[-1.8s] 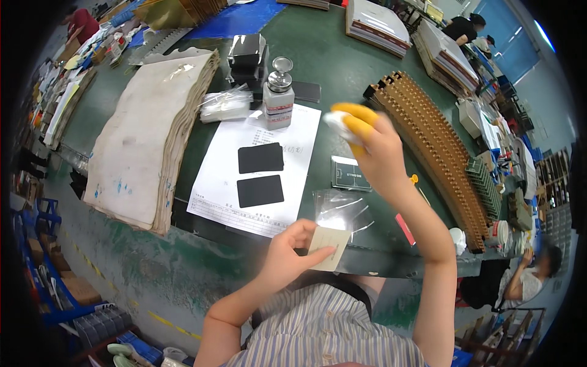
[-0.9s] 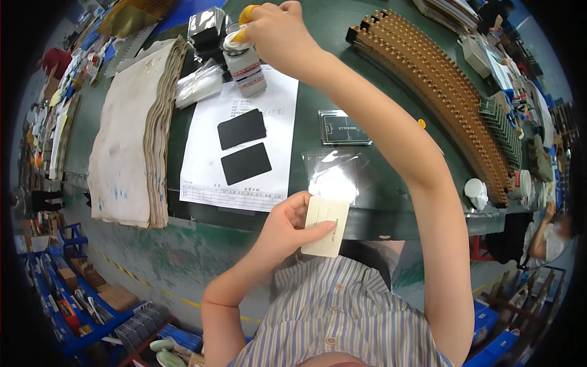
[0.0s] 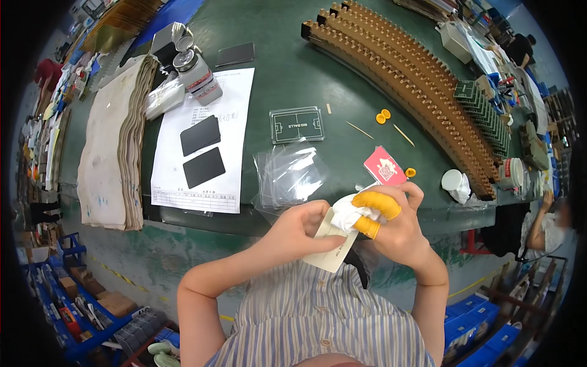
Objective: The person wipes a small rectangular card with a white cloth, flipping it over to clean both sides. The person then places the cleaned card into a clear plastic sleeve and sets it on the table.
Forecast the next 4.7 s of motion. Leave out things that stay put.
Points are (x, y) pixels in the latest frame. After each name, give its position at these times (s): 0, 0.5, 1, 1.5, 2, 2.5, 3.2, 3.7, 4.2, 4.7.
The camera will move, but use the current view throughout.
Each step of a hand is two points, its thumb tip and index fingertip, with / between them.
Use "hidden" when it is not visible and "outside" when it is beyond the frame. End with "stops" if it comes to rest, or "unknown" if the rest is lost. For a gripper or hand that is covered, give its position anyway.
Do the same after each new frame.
green and cream card with soccer pitch print: (330, 240) (334, 236) (336, 227) (341, 224) (342, 216) (341, 207) (354, 228) (352, 226) (353, 222) (355, 220)
white wiping cloth: (350, 213) (354, 209) (391, 207) (379, 211) (371, 220) (398, 231) (393, 204) (424, 212) (407, 226) (365, 248)
left hand: (341, 244)/(340, 224) (346, 239)/(341, 223) (345, 228)/(339, 214) (351, 223)/(345, 208) (350, 216)/(342, 203) (349, 203)/(338, 190) (356, 230)/(349, 216) (354, 230)/(343, 220) (355, 226)/(344, 216) (357, 225)/(346, 216)
right hand: (363, 230)/(356, 221) (367, 228)/(361, 218) (389, 223)/(391, 212) (384, 223)/(379, 215) (373, 234)/(372, 228) (393, 240)/(396, 222) (369, 225)/(391, 193) (418, 217)/(425, 200) (400, 231)/(406, 224) (357, 259)/(365, 254)

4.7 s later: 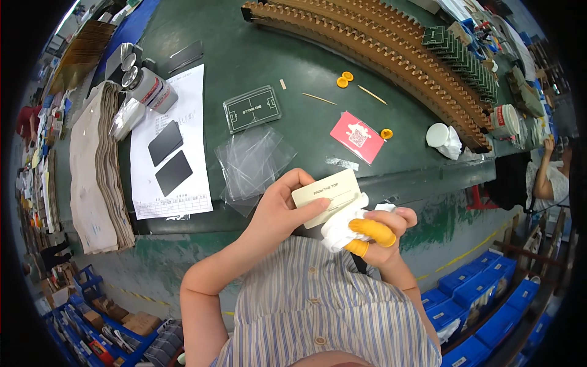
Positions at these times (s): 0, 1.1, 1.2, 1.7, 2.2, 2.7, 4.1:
green and cream card with soccer pitch print: (327, 197) (324, 197) (324, 198) (326, 201) (333, 222) (332, 221) (328, 218)
white wiping cloth: (347, 226) (382, 202) (387, 199) (403, 188) (382, 189) (371, 188) (346, 203)
left hand: (329, 203)/(316, 194) (327, 201)/(311, 195) (326, 202)/(310, 195) (326, 209)/(310, 203) (322, 230)/(325, 233) (314, 226)/(326, 227) (322, 220)/(312, 218)
right hand: (341, 239)/(348, 233) (375, 213)/(383, 207) (382, 209)/(390, 203) (400, 200)/(403, 184) (392, 201)/(376, 185) (347, 220)/(363, 180) (356, 217)/(351, 207)

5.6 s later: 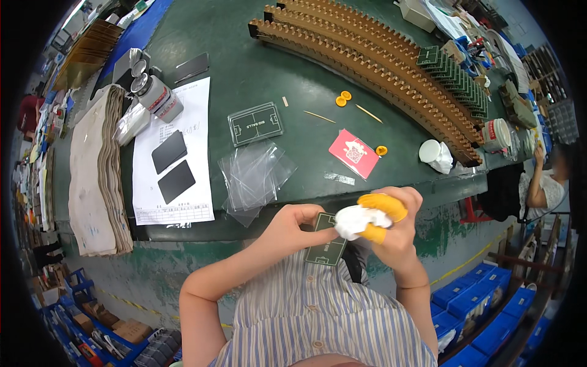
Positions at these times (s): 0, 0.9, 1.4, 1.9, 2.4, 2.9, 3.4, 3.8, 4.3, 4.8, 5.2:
green and cream card with soccer pitch print: (327, 239) (323, 231) (326, 215) (326, 214) (326, 207) (326, 199) (338, 206) (337, 207) (336, 203) (336, 203) (341, 206)
white wiping cloth: (358, 221) (376, 207) (387, 201) (377, 215) (367, 234) (402, 208) (392, 186) (397, 190) (402, 201) (353, 222) (364, 224)
left hand: (335, 237)/(334, 230) (328, 222)/(324, 221) (318, 210)/(307, 207) (316, 209)/(297, 211) (312, 202)/(295, 207) (314, 199)/(307, 190) (329, 214)/(323, 193) (322, 210)/(329, 195) (321, 206)/(326, 190) (323, 211)/(328, 190) (328, 214)/(333, 192)
right hand: (363, 229)/(360, 222) (373, 219)/(374, 208) (380, 214)/(381, 204) (379, 226)/(371, 217) (366, 238)/(362, 234) (387, 224)/(392, 203) (358, 216)/(392, 174) (365, 211)/(391, 180) (391, 217)/(392, 205) (356, 234)/(354, 226) (363, 236)/(362, 228)

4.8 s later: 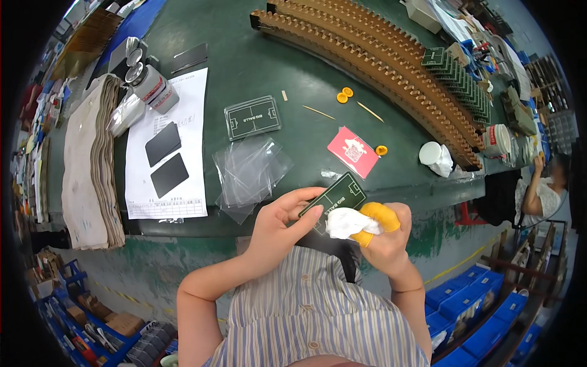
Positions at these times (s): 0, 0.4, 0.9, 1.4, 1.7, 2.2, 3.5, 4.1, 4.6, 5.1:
green and cream card with soccer pitch print: (333, 203) (337, 206) (334, 207) (338, 206) (337, 202) (335, 200) (334, 213) (341, 223) (352, 221) (350, 222)
white wiping cloth: (349, 223) (361, 225) (357, 218) (354, 231) (337, 235) (347, 252) (421, 199) (412, 163) stops
left hand: (319, 210)/(325, 189) (324, 214)/(330, 191) (321, 213)/(326, 188) (323, 214)/(326, 187) (324, 211)/(325, 182) (321, 208)/(320, 177) (321, 221)/(319, 193) (337, 223)/(336, 200) (321, 199)/(331, 197) (311, 185)/(327, 205)
right hand: (352, 235)/(350, 226) (359, 237)/(358, 228) (355, 235)/(356, 227) (361, 238)/(360, 232) (345, 244)/(348, 237) (348, 258)/(350, 253) (413, 208)/(414, 193) (366, 224)/(382, 178) (357, 225)/(384, 174) (356, 226)/(386, 174)

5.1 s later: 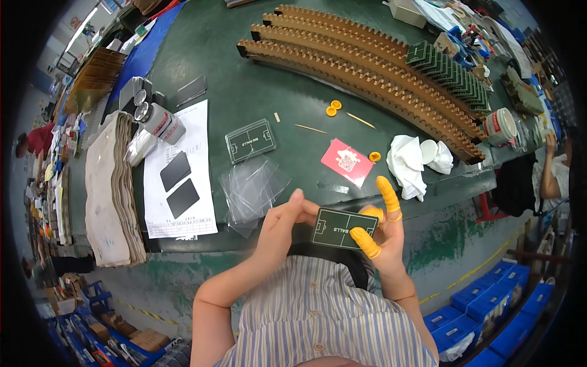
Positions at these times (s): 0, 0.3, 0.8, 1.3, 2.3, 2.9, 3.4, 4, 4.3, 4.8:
green and cream card with soccer pitch print: (345, 229) (349, 223) (331, 224) (323, 217) (329, 227) (334, 236) (331, 238) (285, 218) (209, 221) (181, 232)
white wiping cloth: (406, 165) (406, 165) (407, 156) (396, 178) (414, 239) (386, 209) (380, 209) (362, 182) (216, 135) (152, 107)
left hand: (303, 197)/(322, 214) (332, 229)/(335, 215) (329, 224)/(329, 215) (327, 216)/(329, 203) (334, 230)/(339, 217) (337, 236)/(342, 225) (337, 238)/(342, 226) (287, 217)/(294, 199) (207, 220)/(212, 203) (178, 229)/(183, 220)
right hand: (352, 233)/(379, 179) (355, 229)/(382, 179) (394, 169)/(412, 154) (400, 185)/(420, 173) (423, 219)/(422, 217) (378, 231)/(379, 221) (376, 228)/(376, 216) (363, 188)/(352, 178) (239, 134)/(208, 136) (161, 95)/(154, 101)

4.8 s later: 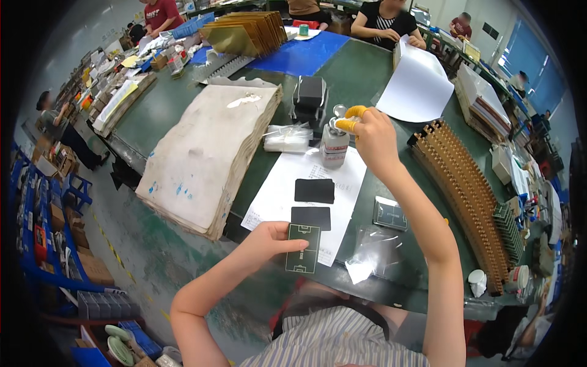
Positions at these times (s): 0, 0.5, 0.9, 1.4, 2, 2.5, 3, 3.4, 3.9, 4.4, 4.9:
green and cream card with soccer pitch print: (304, 249) (330, 257) (363, 276) (374, 280) (375, 282) (381, 278) (395, 275) (412, 273) (414, 286) stops
white wiping cloth: (340, 126) (390, 218) (403, 264) (420, 272) (437, 268) (449, 264) (463, 281) (460, 289) (467, 291) stops
left hand: (307, 245)/(310, 239) (335, 256)/(341, 250) (370, 276)/(370, 272) (380, 280)/(380, 277) (379, 284)/(381, 278) (388, 278)/(390, 271) (403, 275)/(403, 269) (420, 272)/(418, 266) (422, 289)/(424, 275) (423, 297)/(438, 271) (421, 293)/(436, 267)
right hand: (358, 126)/(346, 124) (398, 227)/(385, 219) (406, 283)/(399, 268) (416, 289)/(415, 275) unknown

